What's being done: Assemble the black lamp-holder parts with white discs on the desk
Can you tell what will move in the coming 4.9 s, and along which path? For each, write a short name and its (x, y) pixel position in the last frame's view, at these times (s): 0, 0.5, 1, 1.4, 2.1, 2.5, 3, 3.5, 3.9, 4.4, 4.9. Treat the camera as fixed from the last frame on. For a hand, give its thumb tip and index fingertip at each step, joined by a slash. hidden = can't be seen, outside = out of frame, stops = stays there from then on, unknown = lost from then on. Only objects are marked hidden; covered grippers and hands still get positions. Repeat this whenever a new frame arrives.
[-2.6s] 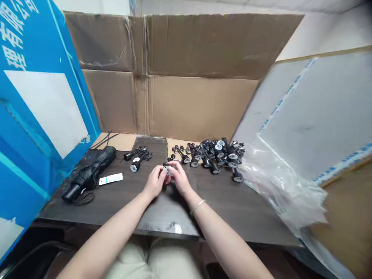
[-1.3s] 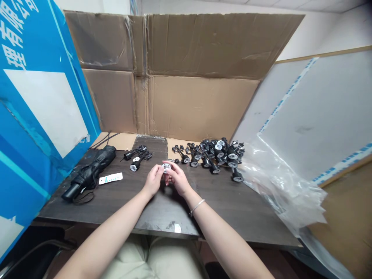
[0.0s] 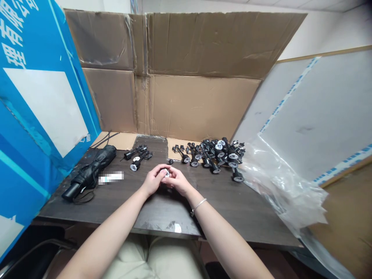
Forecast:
left hand: (166, 171)/(170, 168) (166, 172)/(170, 170) (165, 171)/(170, 169) (164, 167)/(165, 163) (170, 172)/(163, 162) (169, 172)/(164, 166) (173, 179)/(172, 167) (175, 181)/(172, 172) (175, 182)/(171, 172) (174, 179)/(172, 168) (174, 182)/(172, 168)
right hand: (161, 180)/(162, 171) (161, 181)/(162, 172) (161, 179)/(161, 171) (168, 167)/(164, 163) (168, 166)/(162, 161) (168, 167)/(164, 163) (168, 174)/(164, 169) (167, 176)/(166, 174) (166, 177)/(167, 174) (167, 173)/(165, 171) (166, 176)/(164, 170)

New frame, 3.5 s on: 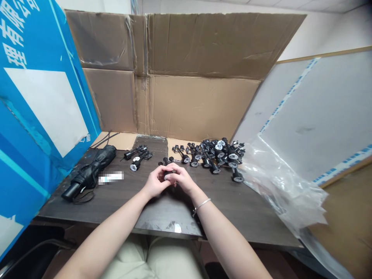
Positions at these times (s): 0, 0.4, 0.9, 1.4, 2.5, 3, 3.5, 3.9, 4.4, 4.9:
left hand: (175, 181)/(171, 172) (175, 182)/(171, 172) (174, 179)/(172, 168) (174, 182)/(172, 168) (168, 181)/(171, 167) (171, 179)/(170, 165) (164, 170)/(168, 163) (164, 170)/(169, 163) (163, 168)/(168, 163) (162, 167)/(168, 166)
right hand: (167, 177)/(166, 174) (166, 177)/(167, 174) (166, 173)/(165, 171) (165, 176)/(164, 170) (164, 171)/(163, 173) (166, 171)/(163, 166) (171, 165)/(164, 168) (171, 166)/(163, 164) (169, 166)/(163, 163) (165, 177)/(163, 166)

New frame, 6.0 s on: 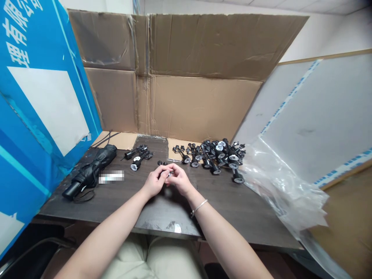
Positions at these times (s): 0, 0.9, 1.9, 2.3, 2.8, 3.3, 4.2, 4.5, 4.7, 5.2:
black lamp holder with white disc: (169, 174) (165, 169) (164, 170) (163, 168) stops
left hand: (168, 172)/(171, 172) (158, 166)/(168, 163) (161, 165)/(164, 164) (159, 165)/(163, 163) (161, 166)/(164, 161) (163, 167)/(165, 158) stops
right hand: (165, 180)/(166, 171) (164, 176)/(164, 162) (168, 168)/(161, 163) (164, 171)/(161, 163) (164, 172)/(162, 163) (165, 172)/(165, 160) (168, 171)/(165, 167) stops

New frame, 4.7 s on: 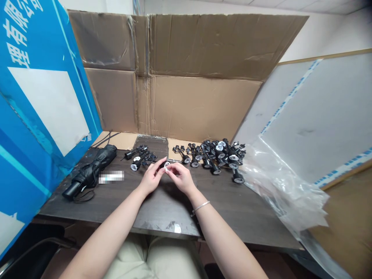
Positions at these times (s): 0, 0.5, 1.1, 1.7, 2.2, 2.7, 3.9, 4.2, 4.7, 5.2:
black lamp holder with white disc: (163, 165) (163, 165) (164, 165) (164, 167) (164, 167) (165, 166) (164, 165) (165, 165) (215, 151) (229, 168)
left hand: (164, 169)/(165, 159) (164, 169)/(164, 159) (162, 167)/(164, 159) (162, 167)/(165, 160) (161, 167)/(163, 161) (161, 166)/(164, 160) (161, 168)/(164, 159) (161, 166)/(163, 156) (162, 166)/(167, 168) (166, 169)/(169, 175)
right hand: (167, 171)/(166, 170) (166, 171)/(165, 170) (165, 171)/(168, 163) (167, 167)/(163, 160) (166, 168)/(162, 161) (167, 167)/(163, 160) (166, 169)/(164, 160) (165, 169)/(164, 160) (215, 155)/(216, 146) (238, 172)/(226, 166)

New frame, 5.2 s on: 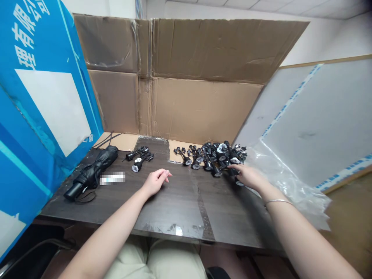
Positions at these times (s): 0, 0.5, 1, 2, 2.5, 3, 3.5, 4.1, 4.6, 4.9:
black lamp holder with cord: (131, 156) (131, 156) hidden hidden hidden (132, 154) (131, 155) (131, 149) (153, 151) (170, 166)
small white disc: (138, 160) (138, 160) (138, 160) (140, 159) (133, 157) (127, 154) (126, 156) (127, 150) (149, 159) (167, 167)
left hand: (168, 171)/(171, 177) (167, 172)/(170, 176) (135, 154)/(136, 153) (135, 163)/(138, 161) (133, 163)/(140, 159) (129, 157)/(127, 153) (131, 160)/(128, 152) (130, 151)/(130, 146) (151, 156)/(155, 148) (166, 172)/(171, 161)
right hand: (240, 175)/(227, 168) (234, 170)/(229, 167) (191, 172)/(187, 170) (192, 176)/(189, 176) (192, 176)/(188, 176) (192, 176)/(188, 177) (191, 176)/(188, 176) (191, 176)/(188, 176) (177, 167)/(172, 157) (173, 169)/(166, 161)

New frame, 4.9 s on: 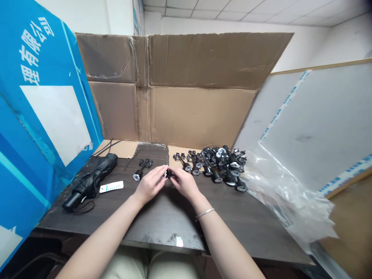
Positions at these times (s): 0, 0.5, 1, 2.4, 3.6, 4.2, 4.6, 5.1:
black lamp holder with cord: (169, 173) (166, 181) (164, 182) (163, 178) (165, 176) (163, 179) (165, 178) (165, 175)
small white disc: (165, 174) (166, 183) (164, 184) (163, 180) (165, 179) (163, 180) (164, 179) hidden
left hand: (165, 179)/(169, 167) (167, 187)/(169, 176) (170, 189)/(168, 177) (166, 184)/(167, 171) (162, 178)/(165, 168) (157, 174)/(164, 171) (160, 175)/(165, 171) (162, 175)/(166, 171)
right hand: (172, 176)/(165, 167) (167, 183)/(162, 174) (166, 184)/(161, 176) (167, 184)/(161, 173) (167, 177)/(163, 173) (165, 177)/(160, 173) (167, 177)/(160, 173) (167, 177)/(163, 173)

